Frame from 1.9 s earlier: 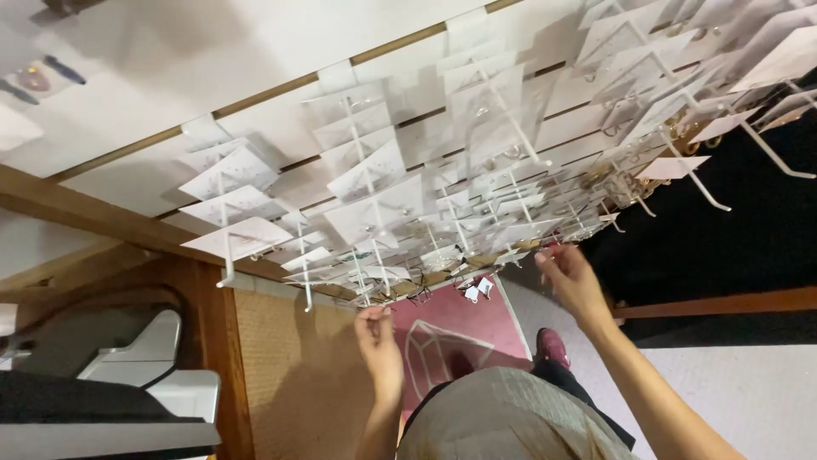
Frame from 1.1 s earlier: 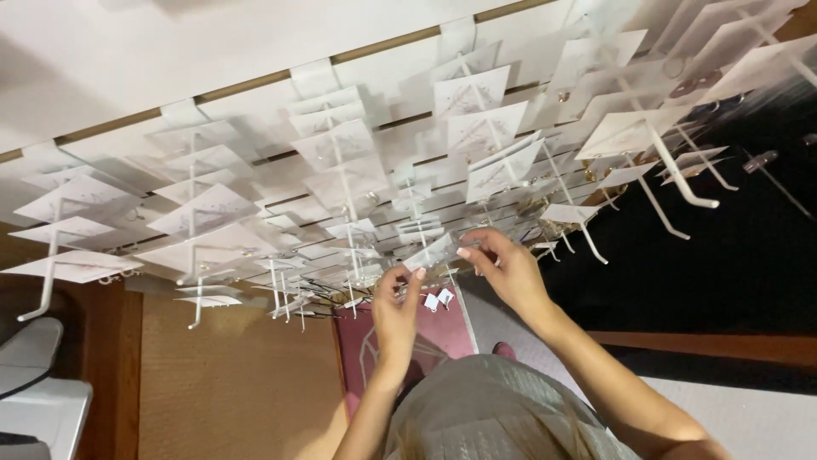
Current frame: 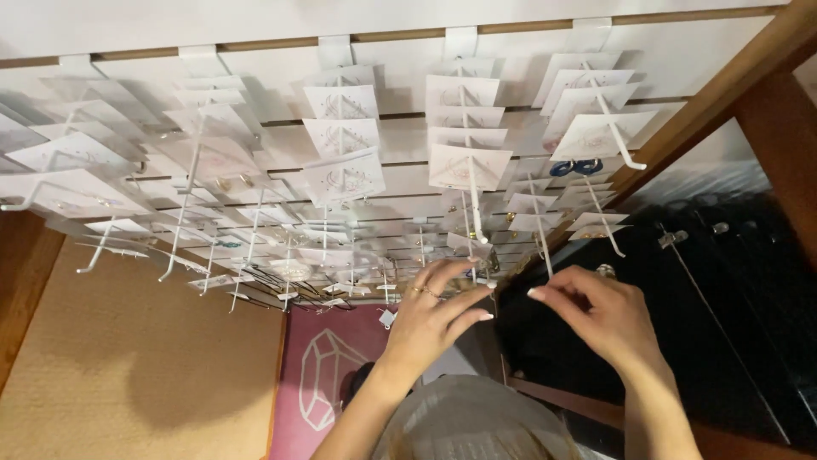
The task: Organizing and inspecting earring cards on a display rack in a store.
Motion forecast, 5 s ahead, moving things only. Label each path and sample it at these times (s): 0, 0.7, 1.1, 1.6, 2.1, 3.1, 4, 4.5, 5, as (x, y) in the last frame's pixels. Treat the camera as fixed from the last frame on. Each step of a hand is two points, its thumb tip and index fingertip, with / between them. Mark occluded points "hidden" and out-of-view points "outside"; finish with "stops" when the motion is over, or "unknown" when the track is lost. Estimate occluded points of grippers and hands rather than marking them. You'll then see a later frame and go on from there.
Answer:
white card with slim gold hoop earrings: (534, 222) (534, 222) (531, 221) (533, 225) (544, 286) (544, 319) (401, 292) (415, 290) (423, 295)
white card with chunky gold hoop earrings: (530, 203) (530, 203) (530, 203) (530, 203) (530, 203) (530, 203) (524, 203) (523, 206) (533, 262)
left hand: (490, 310)/(492, 289) (470, 307)/(470, 287) (452, 299)/(456, 287) (455, 286)/(460, 273) (468, 285)/(474, 276) (569, 334)/(536, 275) (416, 297)/(413, 288) (430, 297)/(427, 288) (442, 298)/(434, 290)
right hand: (536, 296)/(547, 292) (565, 243)/(564, 215) (551, 221)/(553, 222) (564, 225)/(553, 229) (576, 273)/(563, 279) (574, 296)/(567, 309) (551, 207)/(546, 204) (552, 205)/(543, 207) (563, 254)/(551, 256)

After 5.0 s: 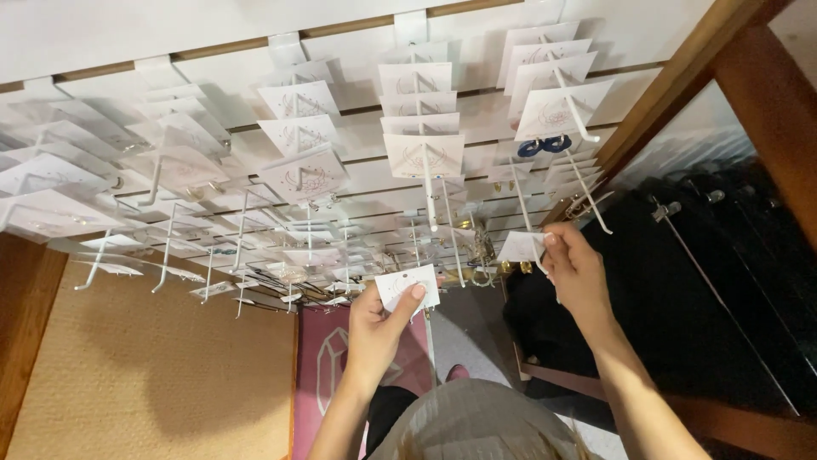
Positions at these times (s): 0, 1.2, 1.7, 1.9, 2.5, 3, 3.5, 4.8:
white card with slim gold hoop earrings: (407, 289) (416, 289) (420, 289) (417, 290) (462, 273) (459, 271) (412, 281) (394, 289)
white card with chunky gold hoop earrings: (522, 248) (521, 267) (528, 271) (534, 280) (539, 300) (508, 267) (460, 274) (442, 279)
white card with small gold earrings: (511, 171) (511, 171) (511, 171) (511, 171) (511, 171) (511, 171) (511, 171) (526, 247)
left hand: (423, 291)/(417, 283) (437, 289)/(432, 282) (446, 291)/(440, 285) (444, 287)/(440, 283) (452, 260)/(466, 258) (457, 254)/(471, 250) (439, 282)/(436, 268) (417, 291)/(412, 280)
right hand: (551, 237)/(539, 240) (551, 254)/(537, 256) (551, 257)/(540, 260) (557, 265)/(545, 267) (557, 271)/(554, 290) (519, 240)/(517, 248) (554, 175)/(548, 172) (544, 239)/(543, 237)

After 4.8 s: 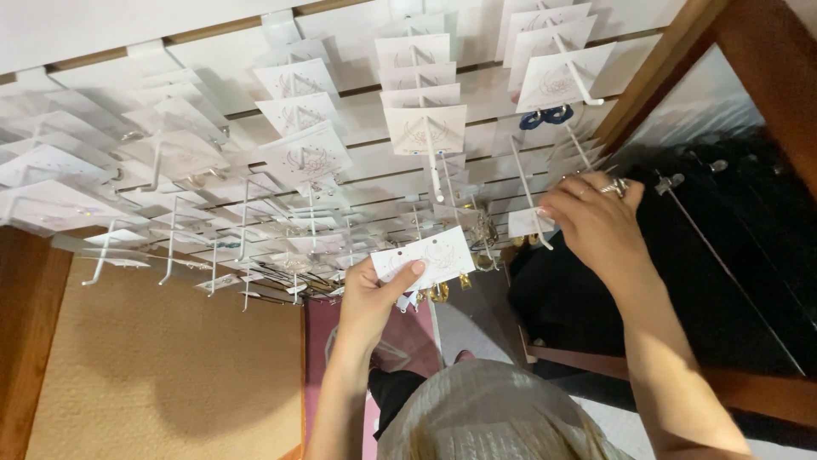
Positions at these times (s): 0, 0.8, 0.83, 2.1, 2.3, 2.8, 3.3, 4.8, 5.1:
white card with slim gold hoop earrings: (398, 268) (431, 280) (431, 281) (400, 283) (398, 281) (403, 279) (407, 278) (399, 268) (391, 269)
white card with chunky gold hoop earrings: (446, 257) (478, 272) (479, 273) (449, 271) (448, 270) (453, 266) (455, 264) (445, 256) (439, 256)
white card with small gold earrings: (529, 222) (541, 258) (542, 259) (564, 251) (557, 262) (549, 265) (552, 263) (528, 215) (515, 173)
left hand: (421, 269)/(416, 259) (455, 281)/(449, 266) (456, 281)/(450, 267) (422, 285)/(417, 274) (423, 283)/(418, 272) (432, 277)/(426, 267) (432, 278)/(426, 267) (420, 270)/(415, 258) (416, 271)/(412, 260)
right hand: (546, 213)/(545, 211) (560, 243)/(550, 235) (560, 242)/(551, 235) (584, 209)/(577, 206) (574, 232)/(568, 227) (567, 239)/(560, 237) (570, 236)/(566, 237) (537, 214)/(534, 212) (523, 175)/(522, 183)

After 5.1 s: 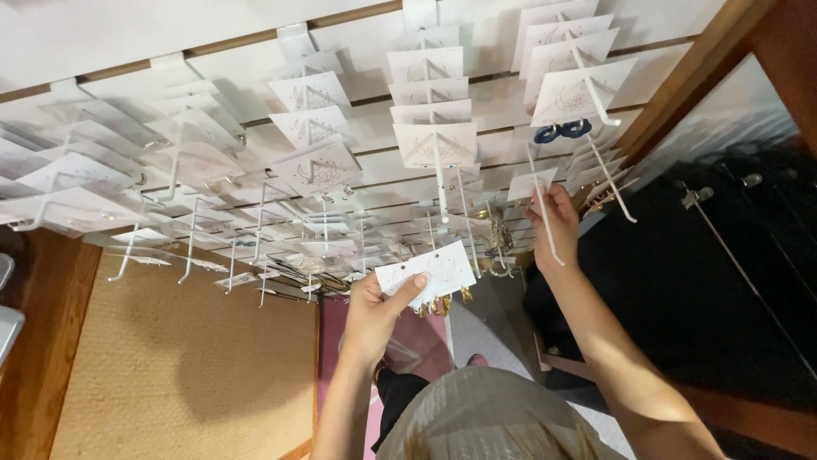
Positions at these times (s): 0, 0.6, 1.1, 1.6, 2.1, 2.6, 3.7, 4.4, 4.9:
white card with slim gold hoop earrings: (401, 280) (396, 275) (423, 271) (456, 281) (446, 278) (447, 281) (430, 288) (510, 292) (549, 283)
white card with chunky gold hoop earrings: (449, 268) (442, 262) (471, 262) (528, 278) (560, 274) (559, 281) (533, 187) stops
white card with small gold earrings: (531, 184) (529, 162) stops
left hand: (425, 283)/(422, 271) (420, 273)/(418, 262) (450, 272)/(444, 259) (476, 284)/(472, 273) (477, 282)/(471, 274) (477, 283)/(471, 275) (458, 292)/(452, 282) (499, 280)/(500, 311) (548, 284)/(556, 275)
right hand: (540, 186)/(538, 193) (539, 179)/(540, 186) (522, 261)/(496, 257) (546, 277)/(541, 272) (576, 267)/(566, 273) (575, 272)/(565, 284) (548, 180)/(541, 189) (559, 278)/(528, 267) (554, 284)/(559, 276)

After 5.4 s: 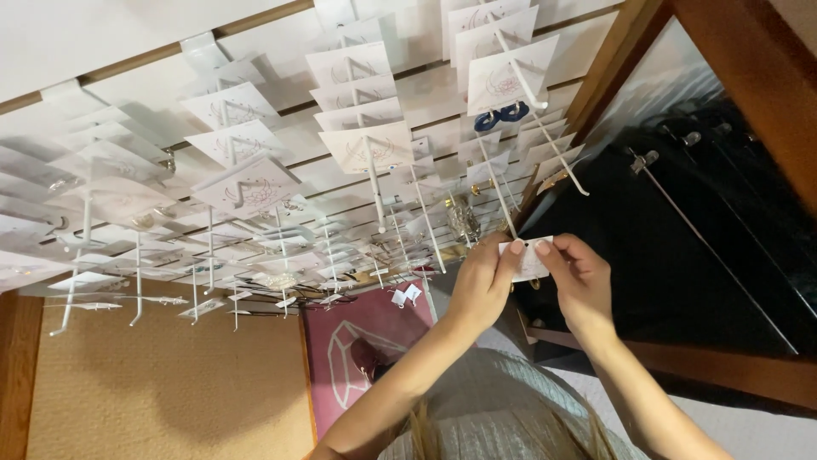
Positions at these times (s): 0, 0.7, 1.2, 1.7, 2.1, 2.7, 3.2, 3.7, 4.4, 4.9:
white card with slim gold hoop earrings: (527, 259) (525, 265) (524, 266) (524, 260) (506, 222) (497, 206) stops
white card with small gold hoops: (432, 219) (432, 219) (432, 219) (432, 219) (432, 219) (432, 219) (432, 219) (433, 240) (446, 280) (440, 297)
left hand: (517, 246)/(517, 256) (515, 250)/(513, 266) (512, 248)/(512, 268) (513, 242)/(509, 266) (496, 223)/(489, 228) (444, 292)/(433, 271) (403, 315)/(408, 306) (347, 336)/(350, 328) (376, 319)/(380, 308) (434, 298)/(439, 298)
right hand: (536, 242)/(533, 252) (533, 247)/(533, 262) (531, 245)/(531, 261) (532, 238)/(531, 254) (526, 213)/(521, 217) (509, 229)/(518, 217) (437, 238)/(442, 222) (442, 246)/(441, 238) (463, 281)/(453, 288) (475, 288)/(461, 302)

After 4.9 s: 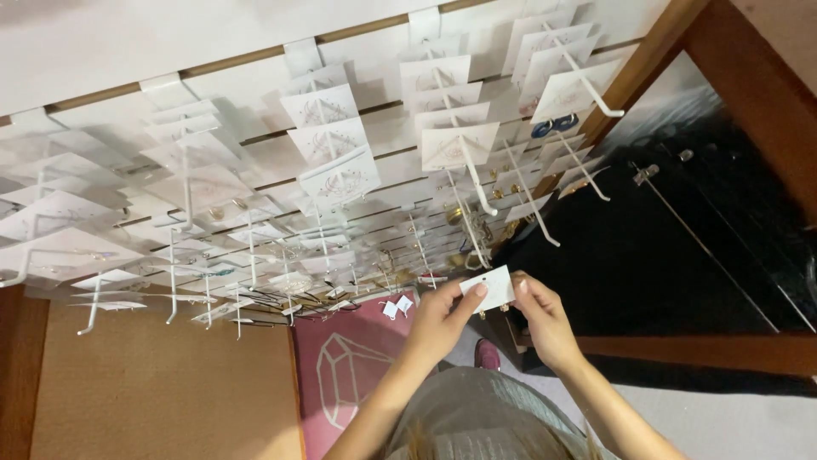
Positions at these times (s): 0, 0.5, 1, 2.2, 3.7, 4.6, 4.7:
white card with small gold hoops: (488, 290) (431, 307) (412, 297) (418, 298) (371, 323) (320, 333) (321, 332)
white card with thin gold earrings: hidden (450, 197) (458, 230) (462, 287) (411, 308) (363, 325) (364, 327)
left hand: (486, 289)/(486, 291) (419, 291)/(438, 288) (412, 289)/(422, 273) (420, 287)/(443, 288) (398, 318)/(393, 306) (347, 333)/(344, 315) (347, 335)/(345, 316)
right hand: (515, 283)/(500, 297) (465, 206)/(466, 202) (469, 234)/(463, 234) (478, 283)/(489, 302) (442, 204)/(429, 203) (425, 195)/(425, 185) (416, 192)/(418, 183)

